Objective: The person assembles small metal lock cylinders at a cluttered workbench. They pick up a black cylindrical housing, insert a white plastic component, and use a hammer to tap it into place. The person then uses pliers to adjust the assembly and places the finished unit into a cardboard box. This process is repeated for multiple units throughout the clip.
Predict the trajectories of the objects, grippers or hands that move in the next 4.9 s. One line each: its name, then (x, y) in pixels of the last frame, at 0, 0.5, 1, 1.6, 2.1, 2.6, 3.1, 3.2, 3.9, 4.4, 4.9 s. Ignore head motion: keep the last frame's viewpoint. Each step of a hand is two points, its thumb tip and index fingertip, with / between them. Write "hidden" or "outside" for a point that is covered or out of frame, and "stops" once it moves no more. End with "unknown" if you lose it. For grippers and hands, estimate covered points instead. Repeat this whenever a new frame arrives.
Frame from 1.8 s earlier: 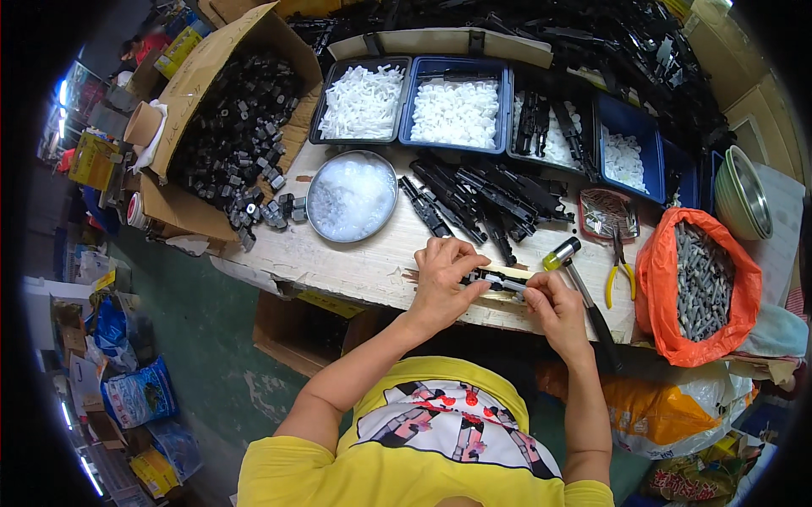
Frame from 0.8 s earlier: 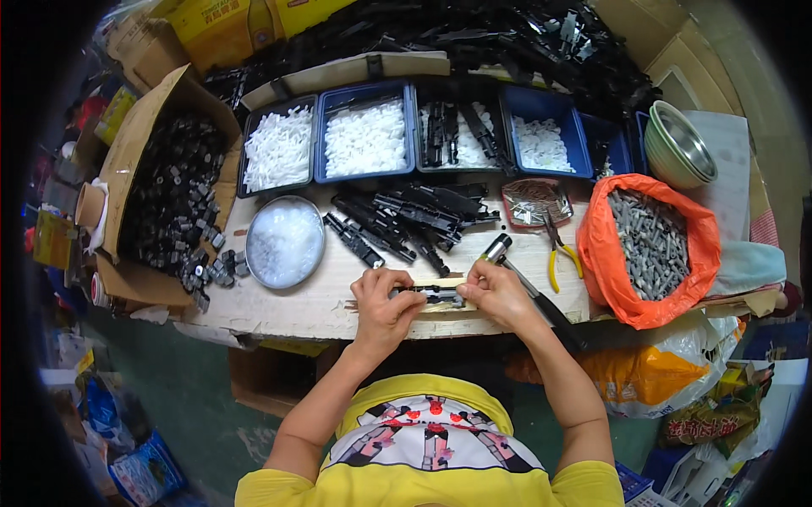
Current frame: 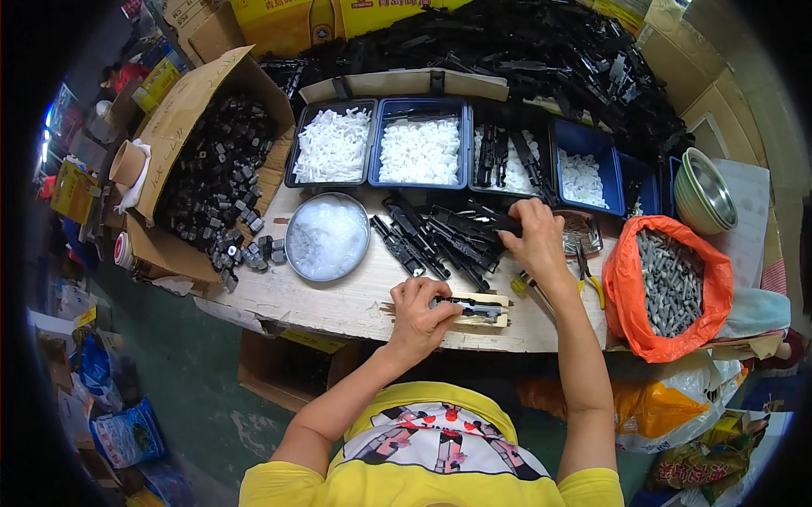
mallet with yellow tip: (540, 299) (540, 299) (540, 299) (540, 299) (540, 299) (542, 295) (543, 329) (508, 328) (511, 330) (480, 322) (464, 282)
long black plastic housing: (467, 307) (477, 313) (477, 313) (447, 304) (445, 302) (469, 309) (471, 310) (469, 307) (467, 307) (456, 305) (448, 304)
long black plastic cover: (505, 226) (475, 297) (494, 282) (448, 302) (445, 300) (469, 305) (471, 306) (468, 304) (464, 304) (454, 304) (448, 303)
left hand: (452, 318)/(457, 311) (454, 310)/(453, 283) (469, 321)/(471, 297) (398, 306)/(391, 283) (409, 308)/(407, 288) (433, 320)/(463, 308) (430, 321)/(460, 309) (432, 322)/(461, 309) (430, 315)/(462, 306) (426, 308)/(447, 270) (423, 323)/(406, 281)
right hand: (505, 231)/(513, 217) (489, 300)/(485, 279) (495, 280)/(502, 254) (444, 314)/(437, 293) (440, 313)/(433, 291) (541, 300)/(547, 281) (537, 334)/(539, 311) (507, 331)/(509, 314) (505, 326)/(516, 324) (476, 319)/(479, 313) (453, 280)/(461, 281)

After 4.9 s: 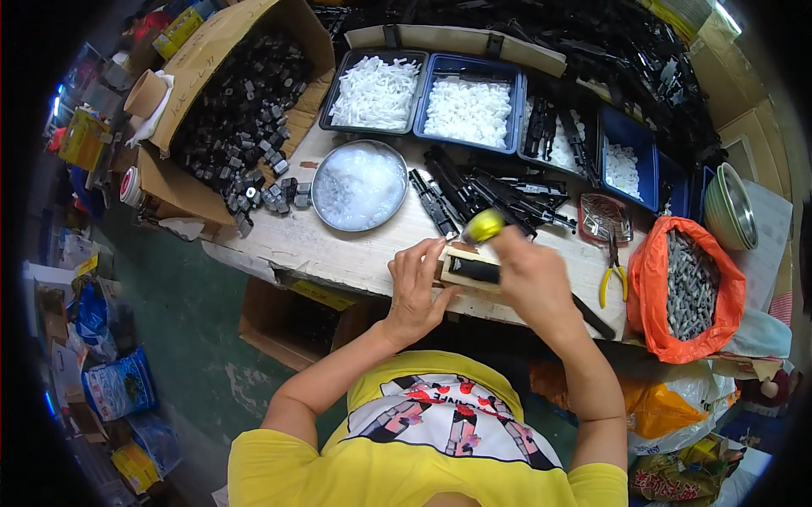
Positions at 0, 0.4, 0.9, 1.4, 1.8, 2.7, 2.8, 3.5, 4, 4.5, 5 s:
mallet with yellow tip: (507, 248) (514, 264) (575, 283) stops
yellow-handled pliers: (613, 265) (613, 265) (615, 258) (583, 282) (507, 300) (494, 313) (487, 319) (590, 272) (614, 243) (631, 268) (631, 268)
long black plastic housing: (480, 270) (480, 270) (503, 260) (467, 262) (453, 283) (432, 312) (416, 328) hidden hidden hidden hidden
long black plastic cover: (480, 269) (480, 269) (503, 258) (467, 259) (453, 280) (432, 312) (416, 328) hidden hidden hidden hidden
gray hexagonal cap piece: hidden hidden hidden hidden hidden hidden hidden hidden (298, 211) (288, 231) (327, 241)
left hand: (449, 288)/(441, 241) (452, 290)/(452, 240) (482, 271)/(502, 243) (474, 269)/(477, 248) (474, 284)/(476, 266) (459, 294)/(464, 293) (445, 297)/(454, 304) (300, 249)/(295, 241) (305, 220)/(298, 209) (298, 246)/(294, 226) (331, 253)/(326, 235)
right hand: (493, 246)/(500, 248) (501, 258)/(507, 261) (597, 275)/(608, 261) (569, 285)/(578, 283) (499, 315)/(508, 304) (495, 328)/(507, 321) (492, 335)/(506, 328) (582, 273)/(591, 277) (598, 256)/(606, 250) (570, 169)/(566, 160) (545, 141)/(532, 135)

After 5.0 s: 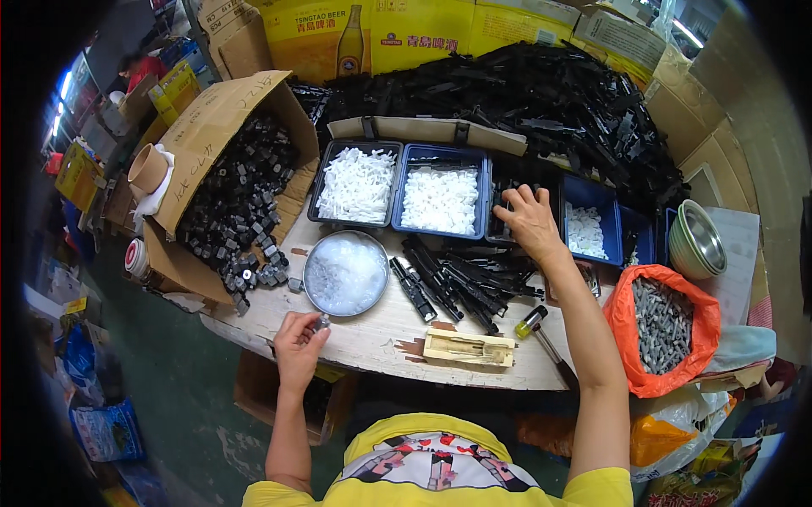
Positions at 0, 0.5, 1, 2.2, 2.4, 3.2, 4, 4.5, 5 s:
long black plastic housing: (514, 203) (522, 206) (449, 343) (468, 346) (475, 348) stops
gray hexagonal cap piece: (321, 322) (353, 331) (405, 348) (444, 343) stops
small white plastic piece: hidden hidden hidden hidden hidden (441, 195) (473, 332) (465, 327) (453, 326)
left hand: (325, 332)/(320, 316) (355, 342)/(352, 326) (407, 357)/(408, 341) (439, 336)/(434, 333) (440, 256)/(431, 256) (443, 189)/(443, 191) (474, 336)/(477, 320) (462, 333)/(468, 319) (450, 334)/(452, 322)
right hand: (513, 218)/(502, 213) (531, 216)/(519, 203) (467, 359)/(459, 350) (484, 336)/(485, 330) (559, 298)/(559, 294) (566, 285)/(566, 284) (490, 331)/(486, 327) (485, 327)/(485, 319) (471, 336)/(474, 336)

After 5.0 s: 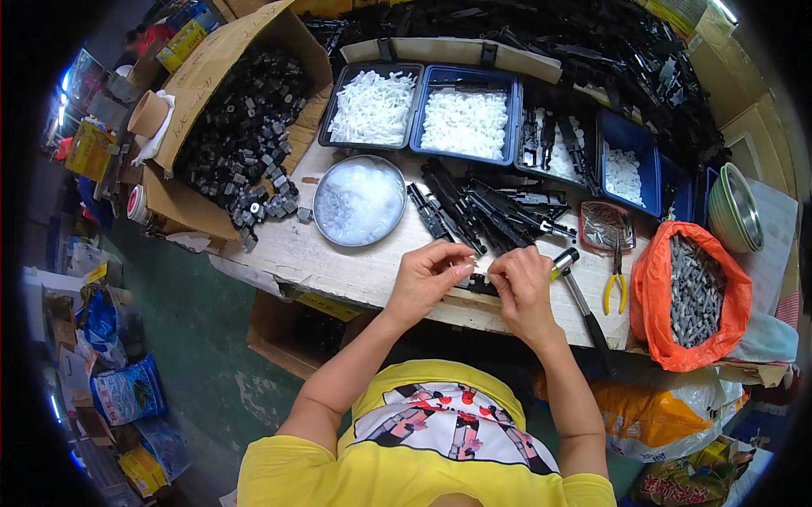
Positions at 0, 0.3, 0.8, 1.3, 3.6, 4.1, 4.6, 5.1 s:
left hand: (470, 271)/(472, 257) (465, 280)/(470, 266) (484, 265)/(480, 260) (554, 157)/(553, 154) (481, 298)/(488, 275) (477, 294)/(479, 280) (605, 179)/(605, 177) (621, 162)/(620, 159)
right hand: (493, 276)/(496, 275) (485, 283)/(483, 279) (559, 250)/(565, 246) (591, 231)/(590, 224) (496, 295)/(499, 290) (541, 280)/(541, 273) (595, 242)/(595, 233) (594, 240)/(593, 227)

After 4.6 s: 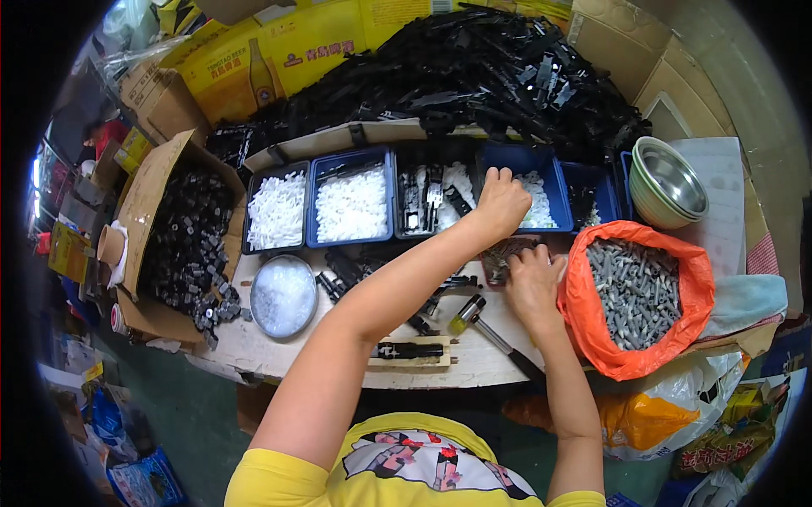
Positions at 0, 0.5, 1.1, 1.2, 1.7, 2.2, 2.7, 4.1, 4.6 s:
small white plastic clip: hidden hidden (437, 326) (427, 335) (419, 349) (412, 340) (408, 335) hidden hidden
thin metal spring: hidden hidden (450, 321) (437, 330) (421, 337) hidden hidden hidden hidden
left hand: (511, 209)/(511, 206) (519, 188)/(519, 185) (434, 328)/(445, 319) (423, 340)/(435, 328) (412, 348)/(425, 343) (400, 339)/(414, 336) (397, 338)/(414, 329) (409, 355)/(408, 338) (411, 353)/(411, 343)
right hand: (514, 275)/(513, 266) (514, 272)/(510, 260) (464, 321)/(465, 317) (453, 328)/(452, 324) (442, 338)/(428, 338) (422, 340)/(415, 334) (417, 346)/(413, 339) (476, 332)/(483, 324) (640, 299)/(652, 280)

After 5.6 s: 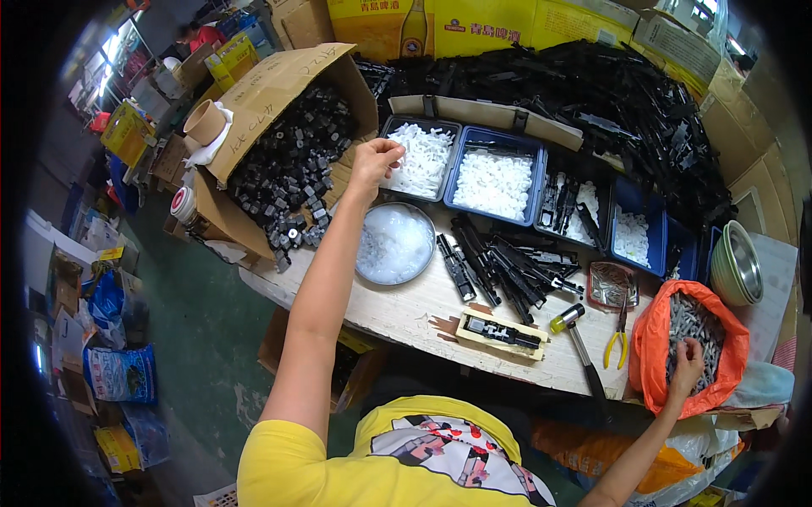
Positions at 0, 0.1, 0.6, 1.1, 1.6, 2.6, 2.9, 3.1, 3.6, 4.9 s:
slim gray insert: hidden hidden hidden hidden hidden (497, 308) (491, 314) (495, 319) (528, 341) (521, 339)
white plastic pin: (403, 151) (404, 149) (362, 206) hidden hidden (472, 297) (477, 307) (485, 314) (511, 329) hidden
left hand: (404, 150)/(401, 152) (401, 147)/(400, 148) (360, 204)/(360, 195) (358, 235)/(361, 234) (353, 234)/(353, 228) (467, 292)/(473, 288) (474, 299)/(478, 297) (483, 301)/(488, 303) (497, 324)/(499, 307) (496, 341)/(502, 336)
right hand: (681, 344)/(682, 342) (677, 343)/(680, 340) (711, 344)/(712, 333) (664, 327)/(668, 315) (626, 326)/(627, 313) (503, 318)/(506, 304) (508, 326)/(504, 312) (508, 329)/(504, 314) (541, 346)/(539, 344) (534, 339)/(542, 343)

